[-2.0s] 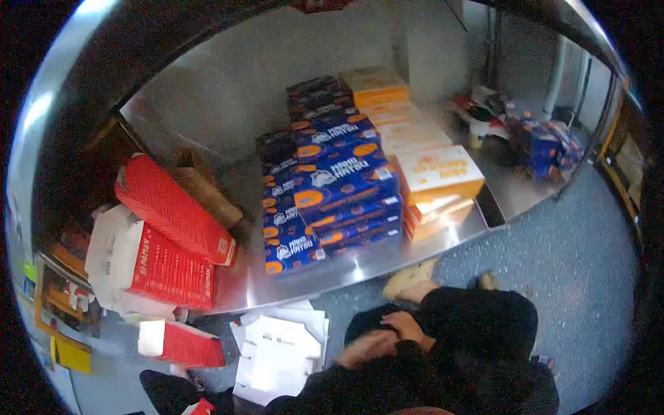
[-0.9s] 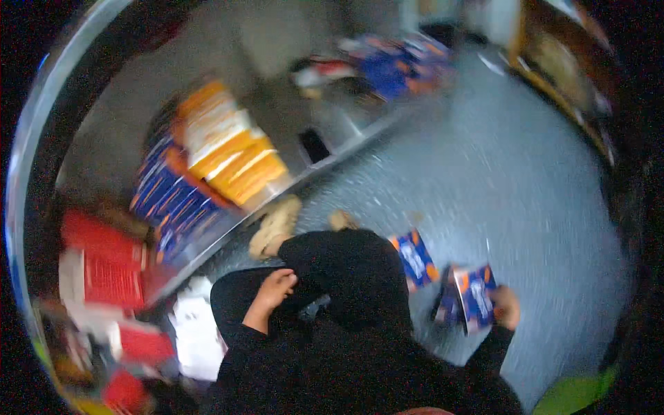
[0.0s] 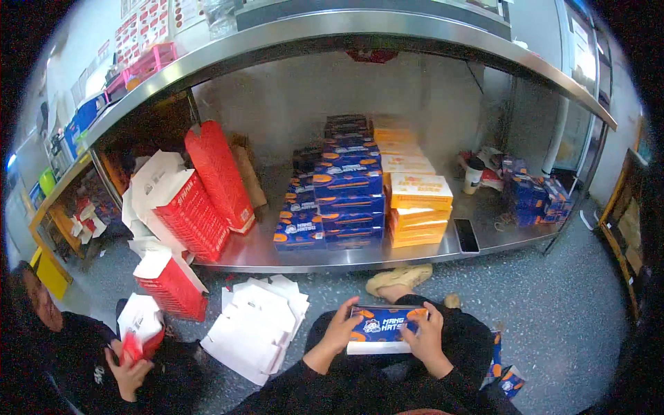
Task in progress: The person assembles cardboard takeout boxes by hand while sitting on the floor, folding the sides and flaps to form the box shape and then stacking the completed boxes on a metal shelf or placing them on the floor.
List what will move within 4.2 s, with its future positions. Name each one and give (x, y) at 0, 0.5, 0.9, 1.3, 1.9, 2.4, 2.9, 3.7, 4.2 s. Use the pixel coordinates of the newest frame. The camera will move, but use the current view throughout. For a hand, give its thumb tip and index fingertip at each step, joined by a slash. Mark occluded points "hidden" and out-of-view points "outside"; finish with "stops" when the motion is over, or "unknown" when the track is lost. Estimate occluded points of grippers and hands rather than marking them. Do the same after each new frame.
blue and orange takeout box: (386, 326) (347, 322) (380, 337) (392, 340) (374, 339) (363, 340) (351, 360) (355, 370) (353, 382)
left hand: (360, 317)/(357, 298) (315, 323)/(312, 308) (353, 344)/(346, 319) (359, 352)/(368, 335) (365, 332)/(332, 308) (327, 338)/(318, 302) (310, 352)/(312, 324) (308, 384)/(314, 353) (315, 403)/(320, 374)
right hand: (404, 330)/(415, 312) (378, 322)/(387, 310) (411, 319)/(402, 317) (424, 325)/(413, 326) (390, 344)/(410, 331) (396, 335)/(404, 319) (391, 355)/(385, 333) (389, 379)/(383, 356) (373, 390)/(363, 367)

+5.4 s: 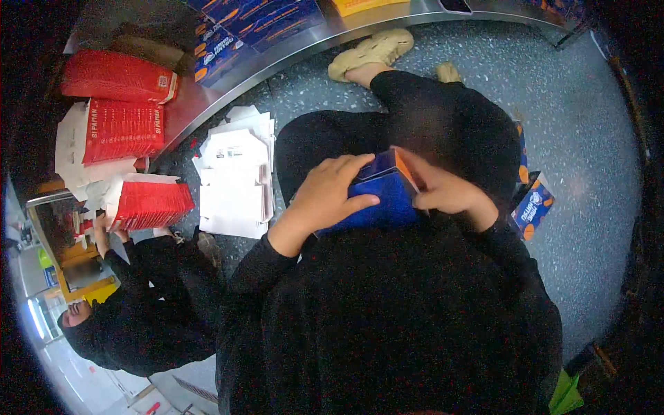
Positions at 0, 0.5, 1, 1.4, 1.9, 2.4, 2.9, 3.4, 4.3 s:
blue and orange takeout box: (380, 193) (375, 158) (333, 128) (316, 141) (331, 141) (300, 117) (168, 41) outside outside
left hand: (372, 200)/(369, 155) (311, 143)/(288, 92) (284, 138)/(299, 102) (294, 137)/(323, 105) (327, 148)/(306, 113) (291, 142)/(251, 140) (162, 59)/(163, 71) (192, 8)/(190, 17) outside/(201, 10)
right hand: (416, 203)/(392, 151) (420, 163)/(421, 108) (378, 175)/(381, 156) (382, 203)/(361, 141) (352, 149)/(351, 107) (352, 108)/(353, 92) (335, 141)/(334, 117) unknown

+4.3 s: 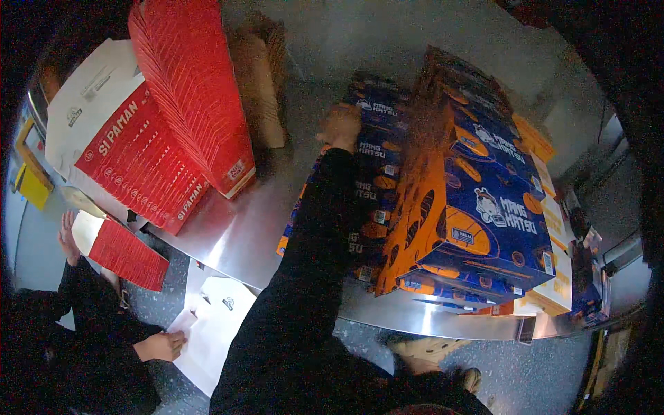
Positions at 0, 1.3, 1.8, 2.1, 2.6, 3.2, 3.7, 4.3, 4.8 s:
left hand: (364, 112)/(343, 111) (311, 259)/(280, 230) (309, 258)/(274, 228) (319, 301)/(285, 274) outside/(364, 390) (395, 405)/(386, 378) (390, 405)/(386, 378) outside/(434, 412) outside

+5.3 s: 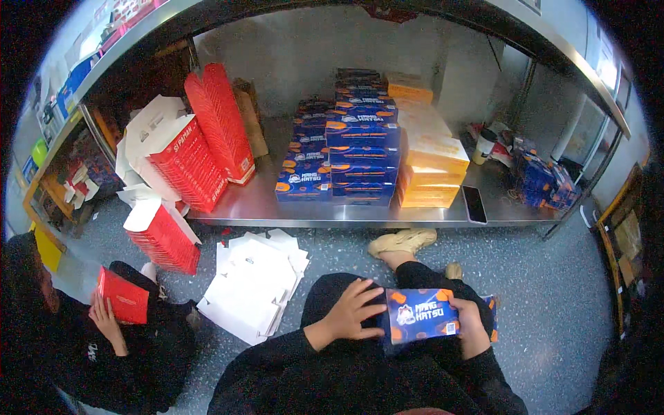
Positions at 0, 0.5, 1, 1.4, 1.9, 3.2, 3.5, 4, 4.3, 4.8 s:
blue and orange takeout box: (420, 315) (417, 326) (402, 310) (407, 307) (399, 345) (387, 291) (307, 234) (293, 138) (309, 131) (314, 129)
left hand: (379, 332)/(386, 299) (382, 350)/(396, 311) (389, 300)/(360, 268) (368, 299)/(361, 262) (333, 354)/(346, 323) (335, 280)/(349, 271) (286, 244)/(277, 237) (282, 140)/(267, 151) (303, 132)/(282, 138) (302, 134)/(292, 137)
right hand: (452, 297)/(441, 301) (445, 304)/(433, 306) (418, 313)/(436, 307) (428, 306)/(441, 287) (420, 371)/(418, 349) (422, 295)/(430, 277) (416, 304)/(429, 269) (431, 302)/(441, 282) stops

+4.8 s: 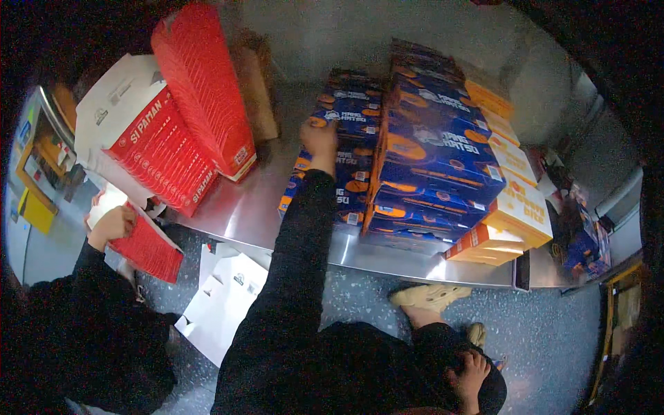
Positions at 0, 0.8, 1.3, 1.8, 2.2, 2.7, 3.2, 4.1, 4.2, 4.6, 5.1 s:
blue and orange takeout box: (499, 391) (499, 391) (499, 391) (509, 360) outside outside outside outside outside outside outside
left hand: (329, 120)/(314, 122) (366, 349)/(366, 334) (446, 384)/(448, 372) (433, 393)/(434, 378) (445, 403)/(454, 361) (395, 378)/(391, 359) (393, 388)/(394, 364) (393, 391)/(399, 377) (393, 386)/(393, 366) (397, 396)/(380, 359) (362, 385)/(371, 341)
right hand: (447, 371)/(465, 354) (506, 387)/(515, 386) (495, 390)/(493, 391) (494, 367)/(495, 368) (497, 401)/(513, 386) (454, 390)/(474, 378) (449, 391)/(445, 386) (453, 400)/(443, 400) (436, 411)/(437, 412) (419, 403)/(451, 396) outside/(465, 382)

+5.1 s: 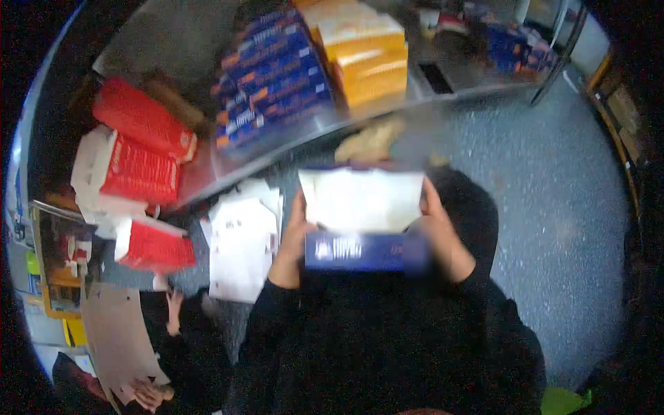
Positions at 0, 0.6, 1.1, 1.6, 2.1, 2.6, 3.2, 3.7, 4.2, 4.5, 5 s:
blue and orange takeout box: (362, 219) (374, 279) (371, 290) (345, 215) (322, 246) (325, 224) (214, 147) (229, 101) (234, 91) (232, 91) (222, 92)
left hand: (322, 226)/(308, 186) (327, 309)/(324, 263) (328, 322)/(337, 288) (299, 241)/(288, 215) (297, 247)/(281, 223) (305, 247)/(285, 225) (202, 174)/(199, 177) (212, 114)/(209, 121) (220, 95)/(212, 109) (223, 98)/(217, 107) (343, 214)/(334, 204)
right hand: (414, 222)/(416, 182) (408, 289)/(399, 266) (421, 291)/(404, 279) (378, 250)/(387, 204) (357, 264)/(354, 231) (357, 218)/(358, 196) (363, 201)/(366, 197) (365, 201)/(366, 196) (366, 206)/(369, 199) (366, 208)/(368, 201) (357, 201)/(361, 198)

